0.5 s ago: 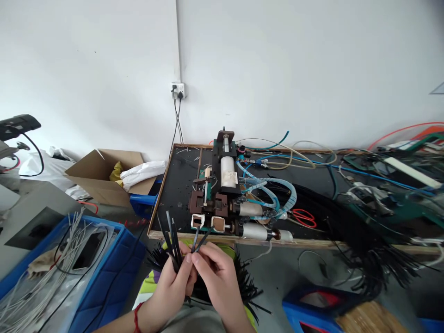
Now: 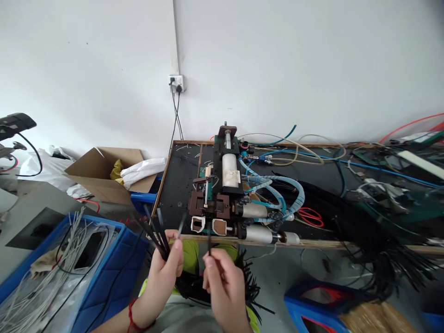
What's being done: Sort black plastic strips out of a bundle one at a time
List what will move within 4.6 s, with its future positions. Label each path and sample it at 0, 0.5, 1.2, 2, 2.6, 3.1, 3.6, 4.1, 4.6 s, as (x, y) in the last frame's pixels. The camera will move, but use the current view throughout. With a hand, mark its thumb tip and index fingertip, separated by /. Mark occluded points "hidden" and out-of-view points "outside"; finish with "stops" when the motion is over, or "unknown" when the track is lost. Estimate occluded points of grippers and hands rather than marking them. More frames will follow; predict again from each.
bundle of black plastic strips: (167, 246) (163, 237) (164, 235) (162, 237) (162, 253) (181, 262) (174, 254) (172, 246) (165, 230)
black plastic strip: (210, 250) (202, 252) (212, 246) (210, 245) (216, 262) hidden hidden hidden hidden
black plastic strip: hidden hidden hidden hidden (187, 237) (201, 252) (200, 244) (196, 252) (207, 240)
right hand: (205, 256)/(198, 263) (208, 256)/(201, 276) (212, 247)/(210, 261) (213, 245)/(210, 260) (218, 274)/(213, 285) (206, 258)/(199, 255) (200, 249)/(195, 245) (198, 252)/(190, 260) (208, 240)/(203, 253)

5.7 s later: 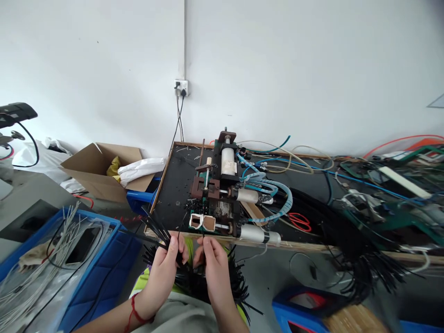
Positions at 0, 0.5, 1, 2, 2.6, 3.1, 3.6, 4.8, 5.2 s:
bundle of black plastic strips: (164, 240) (176, 258) (171, 256) (170, 233) (163, 239) (173, 250) (176, 245) (174, 228) (175, 230)
black plastic strip: hidden (202, 248) (190, 252) (205, 238) (203, 239) hidden hidden hidden hidden
black plastic strip: hidden hidden hidden hidden (178, 219) (205, 244) (201, 244) (204, 238) (205, 239)
left hand: (177, 232)/(180, 249) (190, 253)/(195, 263) (190, 249)/(193, 247) (174, 226)/(183, 232) (178, 231)/(176, 244) (192, 252)/(193, 258) (197, 239)/(200, 242) (178, 227)/(185, 236) (178, 225)/(186, 236)
right hand: (205, 235)/(198, 245) (237, 275)/(237, 288) (196, 260)/(191, 274) (204, 235)/(203, 248) (203, 236)/(196, 248) (238, 275)/(236, 292) (202, 251)/(196, 264) (206, 236)/(203, 250) (206, 239)/(203, 252)

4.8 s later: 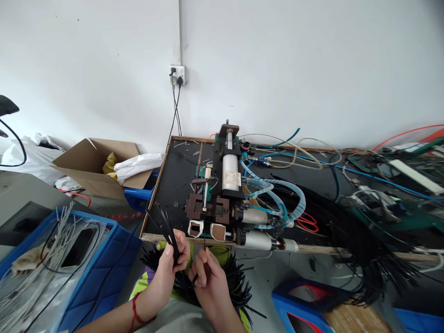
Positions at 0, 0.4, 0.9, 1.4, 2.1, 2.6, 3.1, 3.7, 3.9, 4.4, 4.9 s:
bundle of black plastic strips: (170, 240) (171, 243) (168, 247) (165, 247) (164, 246) (156, 257) (156, 266) (151, 253) (165, 253) (155, 240) (154, 243)
black plastic strip: hidden hidden hidden hidden hidden (180, 236) (184, 249) (214, 249) (188, 246) (209, 254) (205, 248)
left hand: (174, 241)/(183, 247) (174, 239)/(184, 248) (170, 239)/(177, 249) (169, 236)/(177, 252) (171, 236)/(177, 252) (172, 247)/(173, 254) (175, 261)/(175, 269) (166, 241)/(169, 250) (189, 246)/(188, 245) (167, 231)/(180, 231) (169, 234)/(177, 241)
right hand: (206, 246)/(203, 261) (207, 248)/(203, 263) (201, 247)/(198, 261) (203, 246)/(199, 262) (204, 245)/(201, 261) (203, 252)/(195, 268) unknown

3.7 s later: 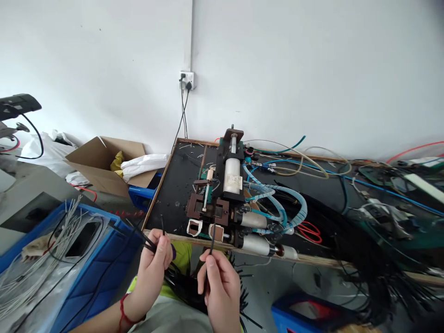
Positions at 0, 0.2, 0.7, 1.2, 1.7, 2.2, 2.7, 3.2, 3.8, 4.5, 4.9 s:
bundle of black plastic strips: (151, 246) (164, 247) (155, 234) (154, 237) (152, 237) (149, 240) (156, 252) (169, 262) (156, 240) (154, 234) (154, 234)
black plastic strip: (212, 248) (187, 243) (206, 253) (203, 246) (200, 246) (200, 245) (216, 264) hidden hidden hidden hidden
black plastic strip: hidden hidden hidden hidden hidden hidden (179, 237) (200, 262) (182, 260) (201, 250) (202, 249)
left hand: (166, 236)/(168, 245) (187, 242)/(186, 242) (168, 226)/(180, 228) (169, 229)/(176, 238) (168, 230)/(172, 239) (167, 233)/(168, 245) (177, 245)/(180, 257) (196, 263)/(193, 275) (178, 229)/(184, 241) (170, 229)/(176, 233) (170, 228)/(177, 232)
right hand: (207, 253)/(195, 261) (187, 256)/(177, 267) (207, 255)/(199, 273) (204, 247)/(197, 260) (202, 245)/(197, 258) (202, 245)/(195, 257) (215, 276)/(205, 281) (203, 266)/(199, 269) (182, 272)/(178, 295) (201, 250)/(199, 264) (204, 247)/(202, 263)

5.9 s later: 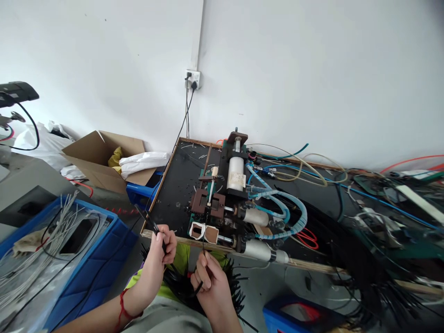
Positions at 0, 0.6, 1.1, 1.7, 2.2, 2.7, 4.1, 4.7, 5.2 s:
bundle of black plastic strips: (157, 232) (165, 247) (178, 253) hidden hidden hidden hidden hidden hidden
black plastic strip: hidden hidden (192, 255) (208, 255) (191, 257) (210, 250) (202, 260) (207, 250) (207, 250)
black plastic strip: hidden hidden (179, 241) (172, 231) (180, 231) (177, 223) (178, 225) (171, 231) (170, 229)
left hand: (163, 227)/(168, 241) (168, 249)/(180, 258) (180, 257)/(179, 273) (179, 248)/(185, 251) (190, 238)/(184, 252) (173, 230)/(185, 237) (186, 229)/(190, 246) (178, 235)/(182, 253) (174, 235)/(182, 249)
right hand: (206, 250)/(203, 265) (204, 258)/(195, 265) (248, 297)/(246, 324) (207, 260)/(195, 265) (193, 260)/(184, 263) (210, 248)/(205, 264) (203, 265)/(193, 289) (209, 251)/(207, 270) (209, 249)/(208, 270)

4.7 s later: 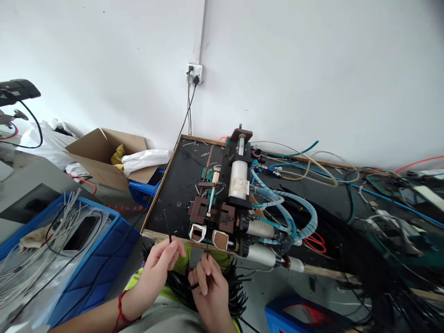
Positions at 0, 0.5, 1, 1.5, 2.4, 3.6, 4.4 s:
black plastic strip: (169, 234) (169, 232) (165, 237) (176, 240) (201, 268) (208, 250) (204, 248)
left hand: (176, 239)/(181, 257) (172, 238)/(181, 253) (168, 238)/(182, 246) (176, 251)/(186, 268) (200, 280)/(205, 299) (168, 257)/(156, 276) (170, 258)/(159, 273)
right hand: (209, 255)/(207, 275) (209, 253)/(208, 274) (207, 253)/(205, 275) (204, 255)/(194, 269) (246, 301)/(235, 297) (211, 248)/(206, 266) (206, 244)/(201, 259)

